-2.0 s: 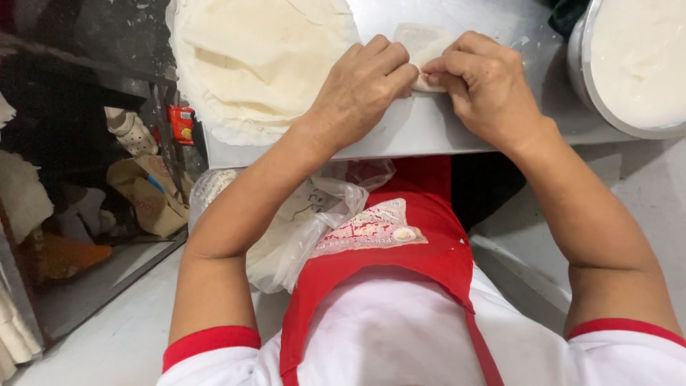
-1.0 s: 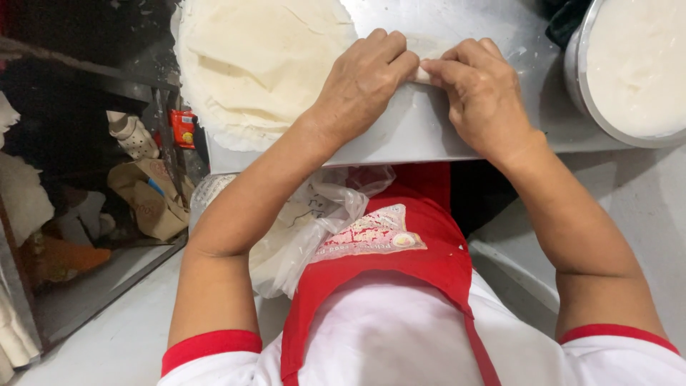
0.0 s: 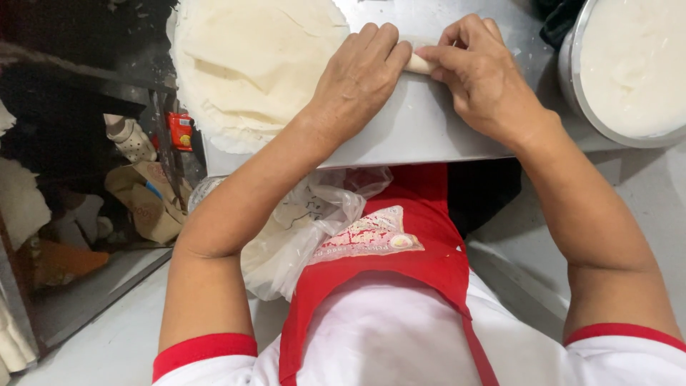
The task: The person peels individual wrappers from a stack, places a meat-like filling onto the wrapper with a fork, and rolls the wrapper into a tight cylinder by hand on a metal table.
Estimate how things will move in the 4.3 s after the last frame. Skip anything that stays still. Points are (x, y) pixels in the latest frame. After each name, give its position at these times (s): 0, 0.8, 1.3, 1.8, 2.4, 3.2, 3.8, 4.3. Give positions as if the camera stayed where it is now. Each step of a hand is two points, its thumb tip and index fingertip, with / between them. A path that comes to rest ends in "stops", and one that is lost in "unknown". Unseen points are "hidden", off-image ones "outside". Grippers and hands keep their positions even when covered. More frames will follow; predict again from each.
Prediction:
thin wrapper rolled into a spring roll: (420, 62) (426, 46) (431, 43) (427, 92) hidden hidden hidden hidden
thin round spring roll wrapper: (260, 66) (260, 66) (260, 66) (260, 66) (260, 66) (260, 68) (261, 60) (423, 96)
left hand: (385, 51)/(394, 63) (388, 34)/(399, 41) (414, 52)/(426, 18) (424, 98)/(426, 75) (416, 118)/(424, 100) (279, 108)/(282, 98) (275, 104)/(274, 94) (376, 54)/(378, 37)
right hand: (438, 65)/(418, 51) (445, 46)/(439, 39) (463, 38)/(448, 16) (443, 106)/(447, 76) outside/(487, 6) (422, 16)/(409, 17) (331, 87)/(331, 90) (523, 36)/(513, 2)

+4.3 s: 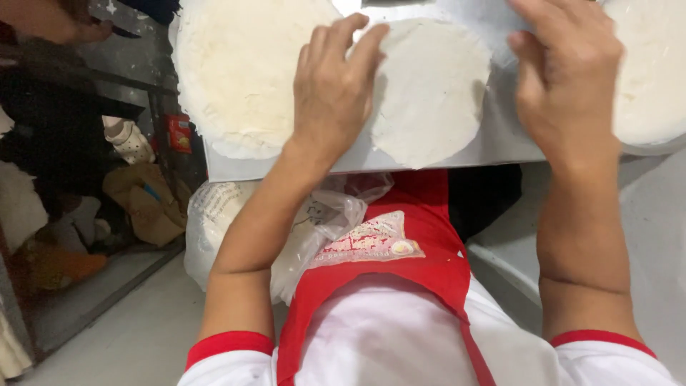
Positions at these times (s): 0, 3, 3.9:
metal fork: hidden (556, 33) (455, 127)
portion of brown meat filling: hidden (518, 23) (416, 121)
left hand: (380, 51)/(382, 33) (396, 138)/(397, 149) (408, 142)/(399, 146)
right hand: (527, 32)/outside (577, 83)/(555, 84) (518, 143)/(485, 124)

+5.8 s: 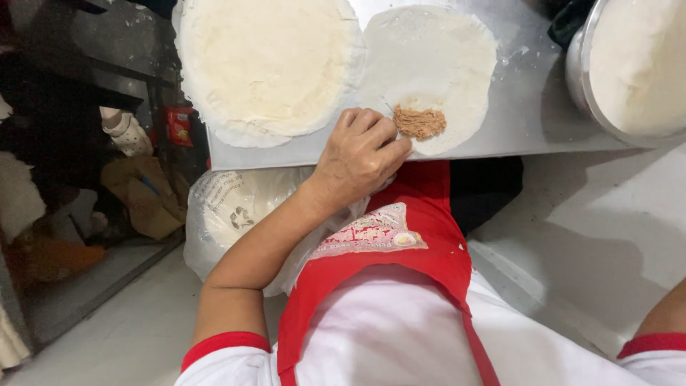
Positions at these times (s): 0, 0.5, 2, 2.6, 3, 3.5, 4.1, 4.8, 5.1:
thin round spring roll wrapper: (427, 78) (427, 78) (424, 50) (426, 55) (431, 57) (406, 60) (426, 55) stops
portion of brown meat filling: (419, 122) (419, 122) hidden hidden (442, 92) (400, 89) hidden hidden hidden
left hand: (411, 145)/(402, 148) (412, 139)/(401, 145) (426, 98)/(415, 85) (427, 97)/(414, 94) (414, 82)/(432, 80) (366, 89)/(371, 93) (403, 90)/(414, 89) (399, 76)/(396, 83) (399, 57)/(398, 73)

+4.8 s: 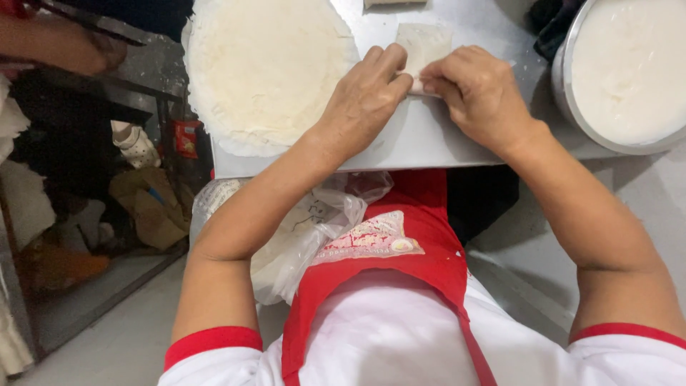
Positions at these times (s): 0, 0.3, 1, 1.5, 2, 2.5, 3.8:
thin round spring roll wrapper: (421, 64) (422, 64) (418, 68) (422, 62) (426, 47) (430, 30) (420, 65)
left hand: (395, 85)/(392, 92) (394, 68)/(394, 83) (396, 56)/(404, 51) (397, 62)/(389, 77) (388, 34)/(392, 53) (391, 28)/(403, 42) (385, 88)/(392, 64)
right hand: (430, 81)/(426, 83) (435, 78)/(425, 70) (438, 71)/(423, 73) (437, 68)/(430, 58) (453, 46)/(443, 48) (453, 34)/(442, 25) (433, 79)/(431, 39)

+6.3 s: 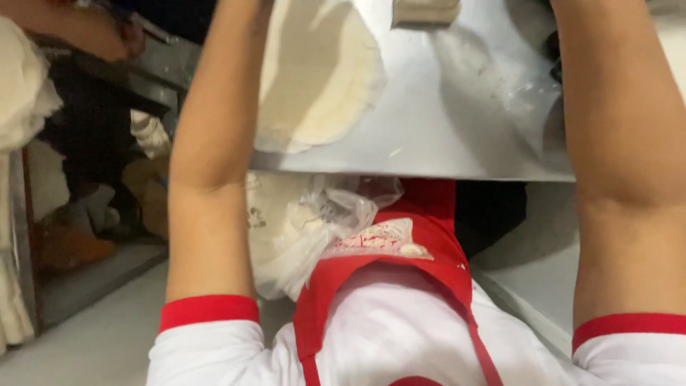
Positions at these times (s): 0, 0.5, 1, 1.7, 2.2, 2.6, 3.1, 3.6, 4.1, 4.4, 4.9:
thin round spring roll wrapper: (305, 70) (290, 84) (336, 90) (400, 99) (406, 93) (419, 91) (414, 103) (459, 90) (475, 104) (433, 109) (433, 118)
round cream-colored wrapper sheets: hidden (290, 87) (333, 92) (397, 101) (401, 97) (410, 96) (379, 118) (343, 99) (294, 90) stops

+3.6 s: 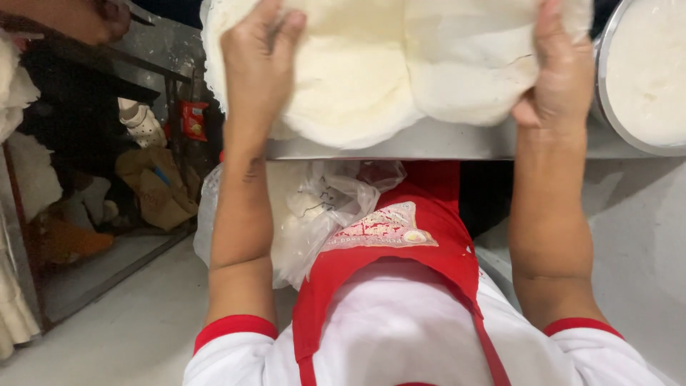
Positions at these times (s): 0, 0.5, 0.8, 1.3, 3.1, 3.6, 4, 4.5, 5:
thin round spring roll wrapper: (480, 54) (501, 72) (448, 76) (448, 87) stops
round cream-colored wrapper sheets: (345, 66) (288, 55) (282, 52) stops
left hand: (302, 16)/(305, 7) (226, 8)/outside (305, 40)/(282, 10) (428, 153)/(417, 148) (432, 160)/(426, 155) (433, 158)/(426, 155) (428, 155)/(420, 152) (421, 136)/(414, 146) (428, 154)/(414, 153)
right hand: (544, 3)/outside outside/(523, 4) (517, 43)/(536, 7) (588, 96)/(619, 61) unknown

